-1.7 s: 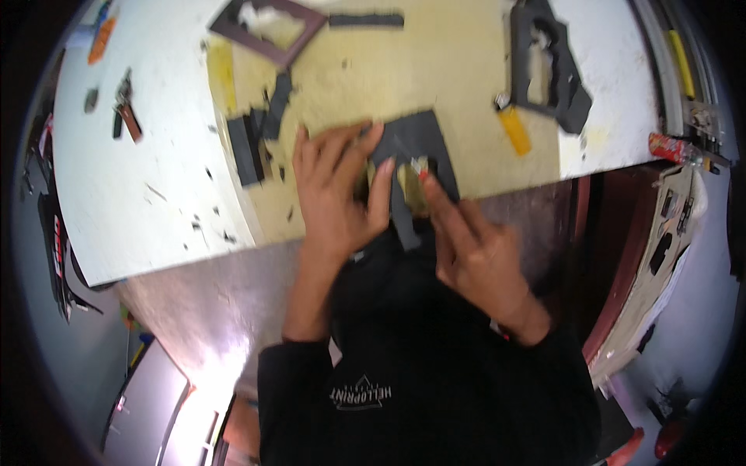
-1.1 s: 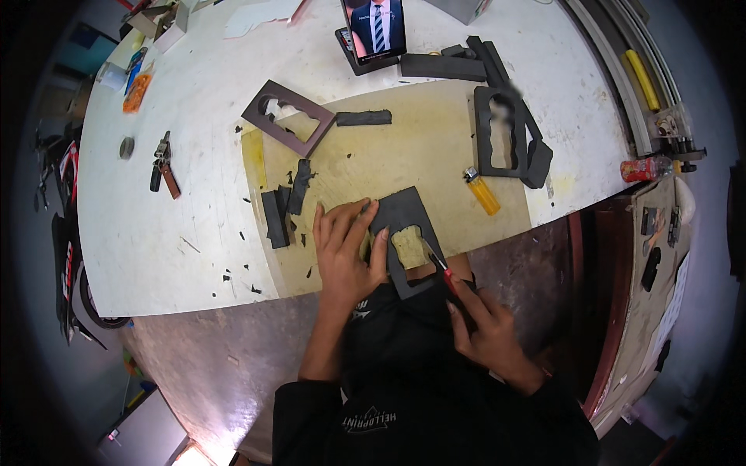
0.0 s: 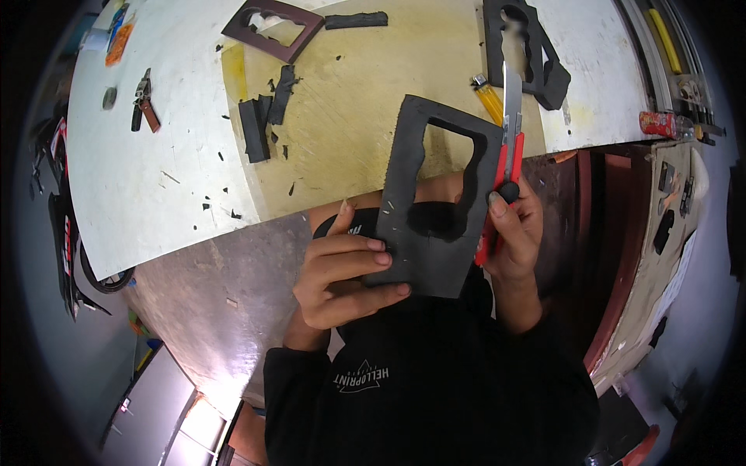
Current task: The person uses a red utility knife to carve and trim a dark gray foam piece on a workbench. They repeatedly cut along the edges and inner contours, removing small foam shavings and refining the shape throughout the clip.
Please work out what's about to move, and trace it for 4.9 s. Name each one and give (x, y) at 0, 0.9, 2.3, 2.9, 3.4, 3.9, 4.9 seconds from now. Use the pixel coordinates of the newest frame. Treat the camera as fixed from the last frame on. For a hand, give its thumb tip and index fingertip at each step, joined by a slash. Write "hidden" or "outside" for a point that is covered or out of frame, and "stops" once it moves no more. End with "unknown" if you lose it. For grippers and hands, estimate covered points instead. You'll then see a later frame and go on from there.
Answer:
dark gray foam piece with cutout: (437, 196) (429, 196) (412, 228) (418, 244) (408, 244) (409, 242) (406, 230)
red utility knife: (507, 169) (499, 161) (453, 161) (463, 165) (451, 173) stops
left hand: (410, 285)/(403, 293) (392, 275)/(376, 282) (389, 196)/(380, 162) (391, 214)/(385, 177) (409, 223)/(382, 173) (407, 226)/(387, 185) (411, 218)/(394, 190)
right hand: (491, 197)/(480, 169) (480, 196)/(473, 164) (426, 205)/(433, 166) (437, 222)/(440, 172) (427, 224)/(433, 170) (427, 225)/(432, 174) (426, 210)/(441, 180)

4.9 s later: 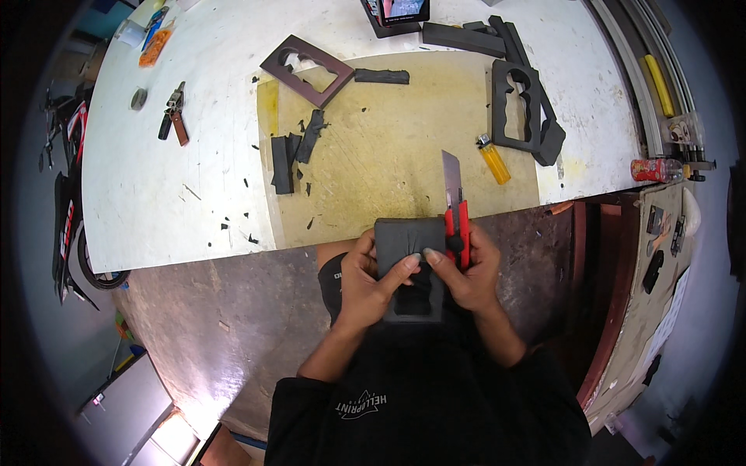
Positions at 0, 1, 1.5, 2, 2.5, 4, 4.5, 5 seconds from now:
dark gray foam piece with cutout: (410, 268) (394, 198) (400, 203) stops
red utility knife: (457, 224) (484, 214) (448, 220) (421, 217) (415, 213) (418, 213) (422, 225) (432, 223)
left hand: (416, 257)/(402, 232) (388, 162)/(390, 140) (369, 183)/(369, 157) (374, 181)/(377, 156) (371, 180)/(377, 154) (376, 176)/(380, 155) stops
right hand: (429, 252)/(444, 226) (484, 224)/(492, 203) (442, 243)/(456, 204) (422, 247)/(421, 211) (421, 248)/(416, 208) (428, 253)/(416, 213) (433, 271)/(423, 218) (439, 258)/(431, 221)

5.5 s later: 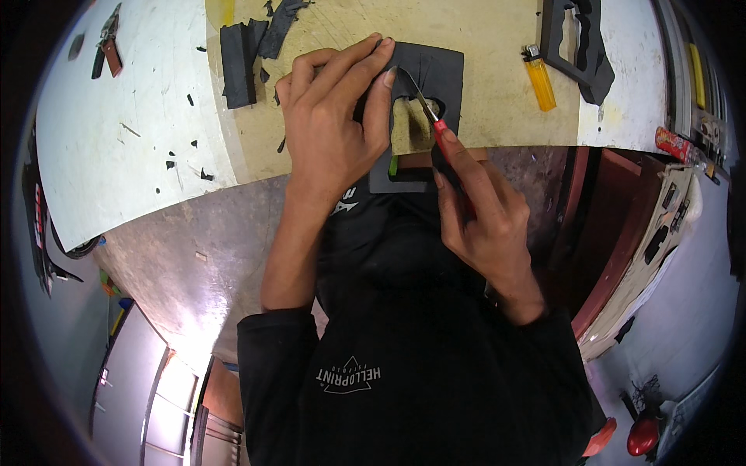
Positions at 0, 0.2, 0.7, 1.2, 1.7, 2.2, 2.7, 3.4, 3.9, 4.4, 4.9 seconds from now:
dark gray foam piece with cutout: (416, 118) (416, 118) (415, 118) (415, 117) (415, 118) (416, 118) (416, 119) (415, 119) (415, 118) (415, 118) (429, 104)
red utility knife: (443, 133) (443, 130) (436, 129) (439, 136) (445, 137) (445, 134) (435, 127) (468, 178) (444, 134) (435, 123) (464, 140)
right hand: (446, 180)/(445, 133) (447, 179)/(446, 132) (443, 181)/(437, 129) (452, 193)/(440, 137) (448, 183)/(448, 137) (448, 182)/(445, 134) (444, 179)/(435, 128) (467, 220)/(470, 177) (446, 181)/(445, 132) (448, 179)/(435, 126) (455, 185)/(467, 138)

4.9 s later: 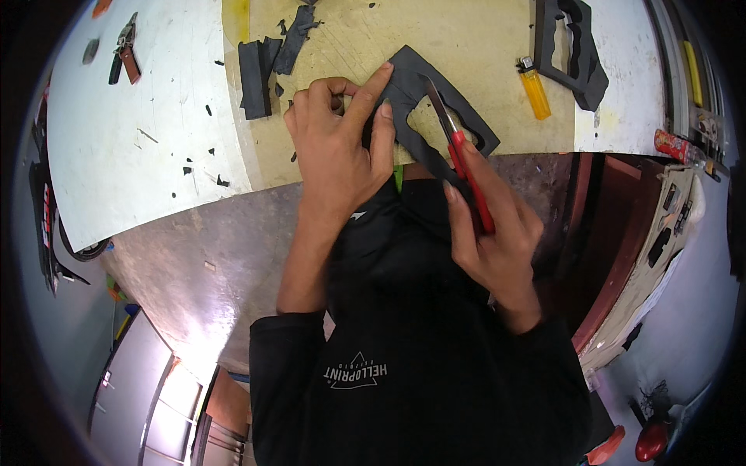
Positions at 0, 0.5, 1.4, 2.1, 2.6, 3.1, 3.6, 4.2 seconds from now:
red utility knife: (462, 149) (452, 137) (443, 130) (443, 130) (447, 139) (472, 170) (448, 134) (447, 134)
left hand: (380, 108)/(391, 72) (390, 104)/(386, 71) (394, 111)/(391, 72) (392, 95)/(397, 65) stops
right hand: (455, 192)/(464, 147) (450, 176)/(455, 131) (449, 183)/(445, 134) (453, 180)/(442, 131) (458, 189)/(447, 137) (481, 215)/(476, 169) (448, 179)/(449, 130) (449, 178)/(448, 129)

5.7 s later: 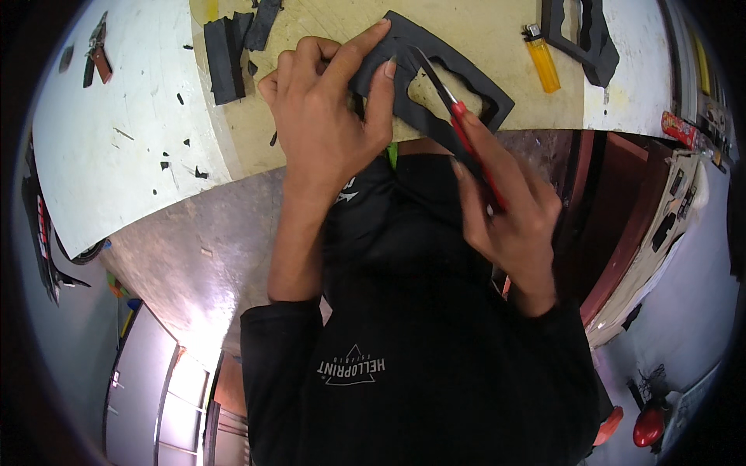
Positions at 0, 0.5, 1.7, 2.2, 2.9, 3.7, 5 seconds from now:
dark gray foam piece with cutout: (431, 84) (431, 84) (431, 81) (432, 83) (436, 83) (435, 129) (417, 141)
red utility knife: (463, 121) (448, 106) (433, 92) (491, 143) (490, 110) (542, 110) (524, 166)
left hand: (381, 68)/(386, 31) (382, 69)/(387, 29) (382, 66)/(387, 29) (381, 65)/(386, 28) (389, 80)/(365, 34) (379, 121)/(354, 75) (403, 120)/(365, 76)
right hand: (468, 173)/(471, 122) (455, 155)/(452, 102) (452, 150)/(436, 92) (489, 190)/(496, 140) (478, 151)/(501, 101) (506, 149)/(512, 119) (484, 201)/(485, 169)

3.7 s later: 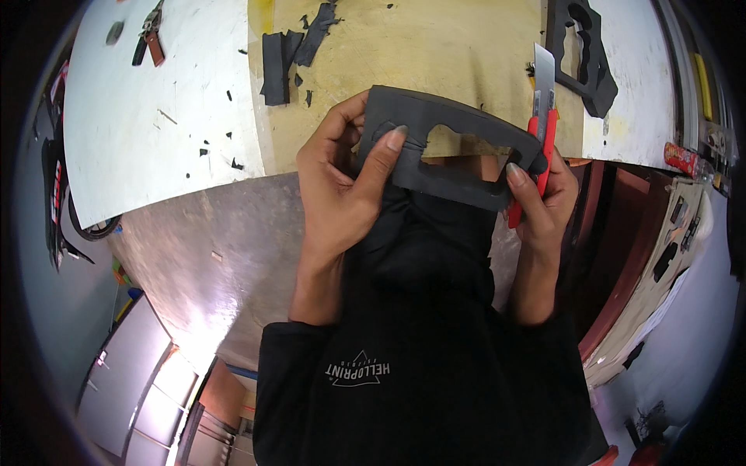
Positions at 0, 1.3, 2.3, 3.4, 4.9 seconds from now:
dark gray foam piece with cutout: (445, 147) (429, 155) (416, 105) (424, 101) (428, 96)
red utility knife: (539, 134) (522, 183) (551, 170) (568, 163) (453, 179)
left hand: (400, 135)/(383, 96) (418, 130)/(392, 96) (448, 122)/(468, 58) (422, 137)/(449, 111) (401, 137)/(407, 143)
right hand: (506, 167)/(513, 143) (485, 212)/(488, 187) (565, 194)/(556, 172) (600, 186)/(559, 133) (460, 221)/(461, 198)

